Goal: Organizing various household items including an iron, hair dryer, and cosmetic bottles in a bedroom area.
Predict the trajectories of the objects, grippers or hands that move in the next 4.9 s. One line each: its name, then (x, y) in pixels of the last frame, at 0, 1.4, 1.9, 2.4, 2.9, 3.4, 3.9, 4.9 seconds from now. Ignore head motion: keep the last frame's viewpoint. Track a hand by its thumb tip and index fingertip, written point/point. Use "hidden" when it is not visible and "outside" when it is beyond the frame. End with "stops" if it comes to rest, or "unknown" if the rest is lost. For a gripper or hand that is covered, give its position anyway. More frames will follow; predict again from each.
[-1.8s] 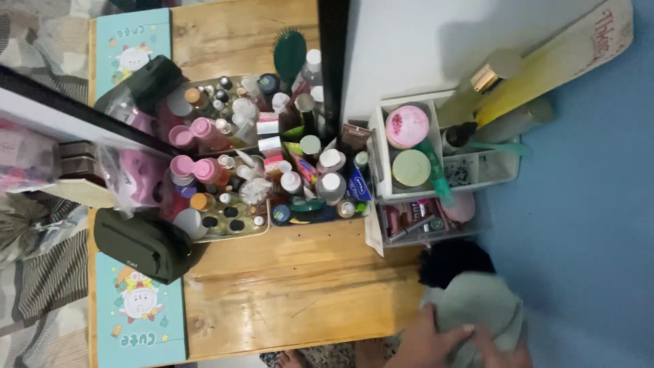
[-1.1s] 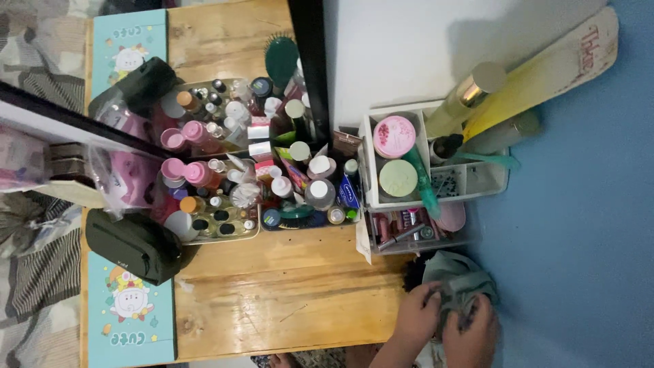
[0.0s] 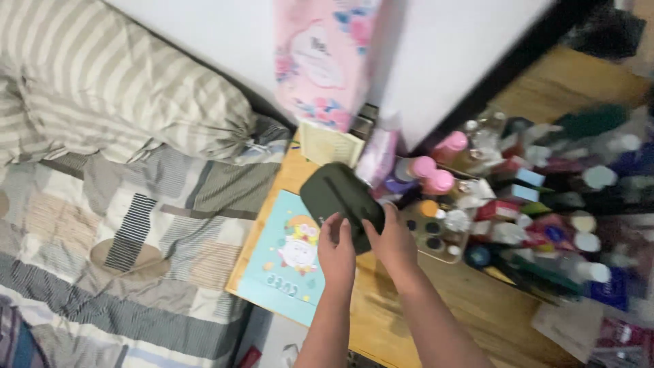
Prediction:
dark green pouch: (342, 202) (318, 169) stops
red cosmetic tube: (248, 358) (248, 358) (248, 358) (248, 358) (255, 340) (268, 341) (288, 341) (458, 211)
left hand: (346, 223)/(339, 216) (271, 227)/(275, 209) (264, 357)/(266, 325) outside (241, 360)/(239, 351) (265, 359)/(259, 350) (272, 363)/(273, 351) (470, 231)/(460, 195)
right hand: (367, 221)/(385, 204) (342, 213)/(351, 179) outside/(408, 335) outside (242, 365)/(240, 353) (270, 360)/(272, 346) (260, 362)/(271, 346) (467, 211)/(471, 207)

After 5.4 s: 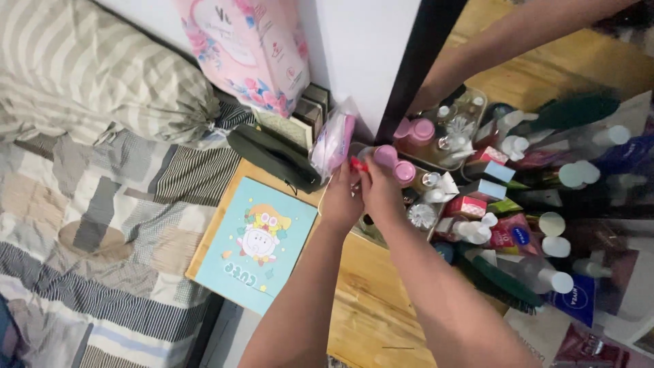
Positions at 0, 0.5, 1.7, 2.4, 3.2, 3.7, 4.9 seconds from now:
red cosmetic tube: (357, 167) (346, 179) (351, 207) (351, 207) hidden hidden hidden
clear plastic wrapper: hidden hidden hidden hidden (309, 322) (330, 354) (343, 330)
left hand: (361, 183)/(348, 158) (344, 207)/(336, 176) outside outside (324, 359)/(324, 341) (337, 361)/(332, 341) outside/(356, 342)
right hand: (363, 170)/(366, 153) (362, 212)/(370, 190) outside outside (347, 334)/(356, 315) (351, 353)/(353, 347) (420, 319)/(427, 315)

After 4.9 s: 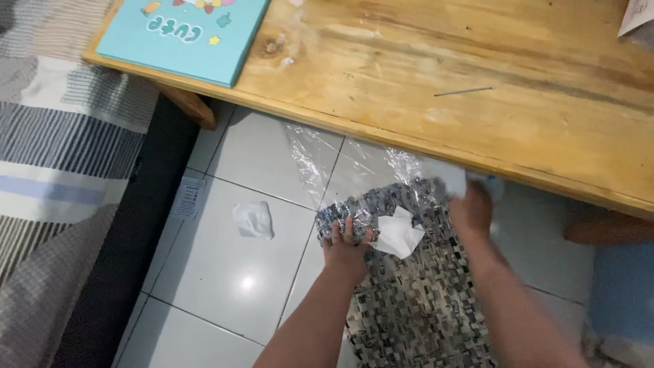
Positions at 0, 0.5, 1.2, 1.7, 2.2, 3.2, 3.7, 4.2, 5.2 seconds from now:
white plastic bag with blue logo: (462, 180) (420, 218) (315, 232) (270, 210) (284, 196) (241, 206) (185, 290) (214, 275) (242, 217)
clear plastic wrapper: (347, 184) (275, 177) (287, 138) (287, 138) (287, 138) (287, 138) (287, 138) (292, 170) (240, 238)
crumpled white tissue: (398, 233) hidden hidden (329, 254) hidden hidden hidden hidden hidden
left hand: (363, 270)/(371, 233) (344, 199)/(323, 190) (264, 247)/(266, 240) (217, 219)/(189, 191) (304, 197)/(288, 143) (183, 237)/(159, 188) (127, 288)/(147, 240) (163, 302)/(164, 254) (243, 262)/(248, 207)
right hand: (457, 197)/(467, 192) (431, 304)/(435, 276) (381, 264)/(376, 240) (363, 256)/(361, 231) (296, 237)/(295, 219) (241, 203)/(240, 175) (301, 156)/(312, 116) (292, 199)/(320, 144) (279, 214)/(270, 216)

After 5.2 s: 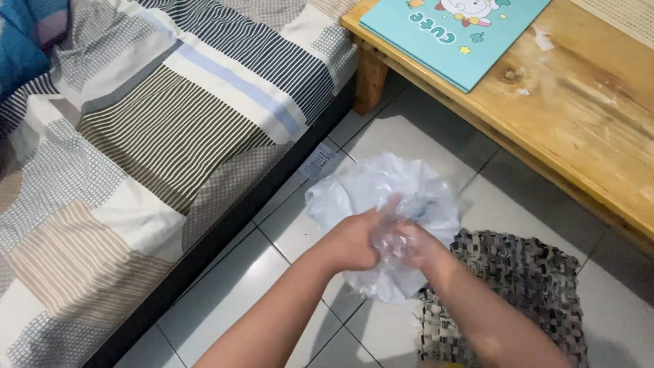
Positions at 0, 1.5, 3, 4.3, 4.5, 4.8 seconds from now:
white plastic bag with blue logo: (383, 210) (397, 275) outside (635, 325) (647, 314) outside
clear plastic wrapper: (396, 230) (372, 262) outside hidden hidden hidden
left hand: (368, 250)/(392, 203) (351, 299)/(365, 254) outside/(619, 324) outside (522, 330)/(557, 312) (509, 292)/(529, 271)
right hand: (390, 219)/(378, 217) (357, 166)/(350, 176) unknown

